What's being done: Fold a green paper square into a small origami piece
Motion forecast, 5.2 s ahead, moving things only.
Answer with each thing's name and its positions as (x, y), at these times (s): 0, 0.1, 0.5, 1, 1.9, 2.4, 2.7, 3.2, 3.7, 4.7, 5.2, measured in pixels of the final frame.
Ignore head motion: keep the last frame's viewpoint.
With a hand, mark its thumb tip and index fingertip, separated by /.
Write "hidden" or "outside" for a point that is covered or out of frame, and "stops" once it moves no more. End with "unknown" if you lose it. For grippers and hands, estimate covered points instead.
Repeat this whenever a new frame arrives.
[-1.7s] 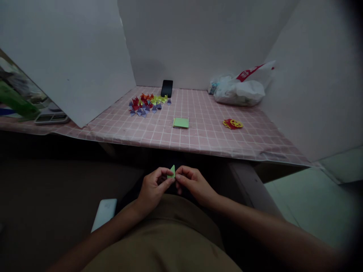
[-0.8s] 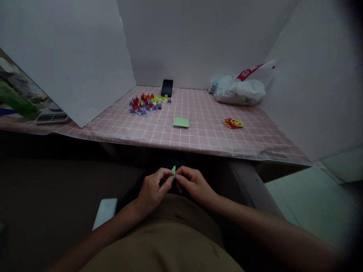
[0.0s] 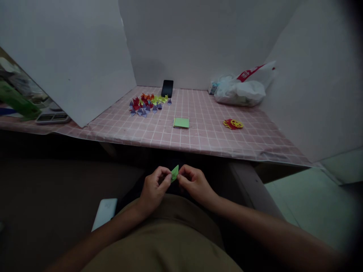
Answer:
folded green origami paper: (175, 174) (176, 172) (173, 176) (175, 184) (172, 174) (172, 175) (173, 174) (173, 175) (173, 178) (172, 180) (172, 181)
left hand: (171, 175)/(172, 177) (174, 177)/(173, 177) (173, 175)/(170, 176) (177, 180)/(174, 185) (174, 176)/(174, 179) (172, 174)/(172, 180) (173, 175)/(173, 179) (175, 176)/(175, 181) (175, 176)/(174, 180) (176, 179)/(171, 183) (171, 175)/(172, 179)

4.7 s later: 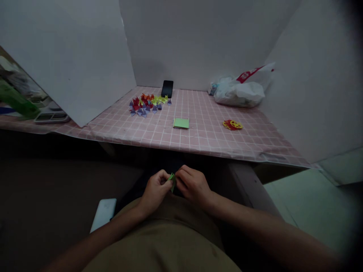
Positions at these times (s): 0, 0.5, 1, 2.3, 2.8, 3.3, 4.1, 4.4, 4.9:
left hand: (175, 180)/(170, 183) (170, 175)/(172, 180) (175, 179)/(173, 178) (170, 177)/(166, 174) stops
right hand: (177, 177)/(177, 183) (178, 177)/(175, 181) (178, 178)/(175, 181) (174, 182)/(175, 182) stops

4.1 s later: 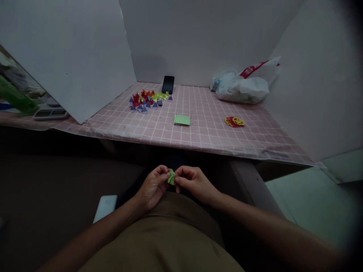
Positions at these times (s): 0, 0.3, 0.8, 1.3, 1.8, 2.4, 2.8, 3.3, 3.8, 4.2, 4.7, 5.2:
left hand: (172, 174)/(166, 173) (172, 174)/(166, 173) (171, 174)/(166, 173) (172, 174)/(166, 174) (171, 174)/(166, 173) (171, 174)/(167, 172) (172, 174)/(167, 173) (172, 174)/(167, 173) (171, 171)/(173, 173) (175, 175)/(173, 176) (176, 177)/(171, 179) (175, 178)/(170, 181)

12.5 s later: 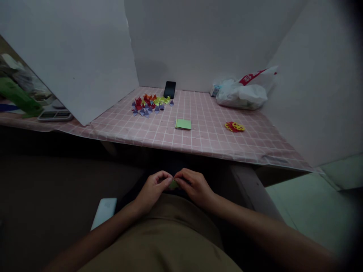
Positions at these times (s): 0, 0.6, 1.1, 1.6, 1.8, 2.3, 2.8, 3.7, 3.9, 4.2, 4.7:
left hand: (173, 178)/(174, 181) (174, 184)/(175, 181) (172, 187)/(175, 190) (175, 185)/(179, 180) (176, 184)/(179, 183) (177, 184)/(179, 182) (176, 182)/(177, 179) (176, 181)/(176, 189) (176, 182)/(175, 192) (177, 184)/(175, 192) (175, 179)/(176, 188)

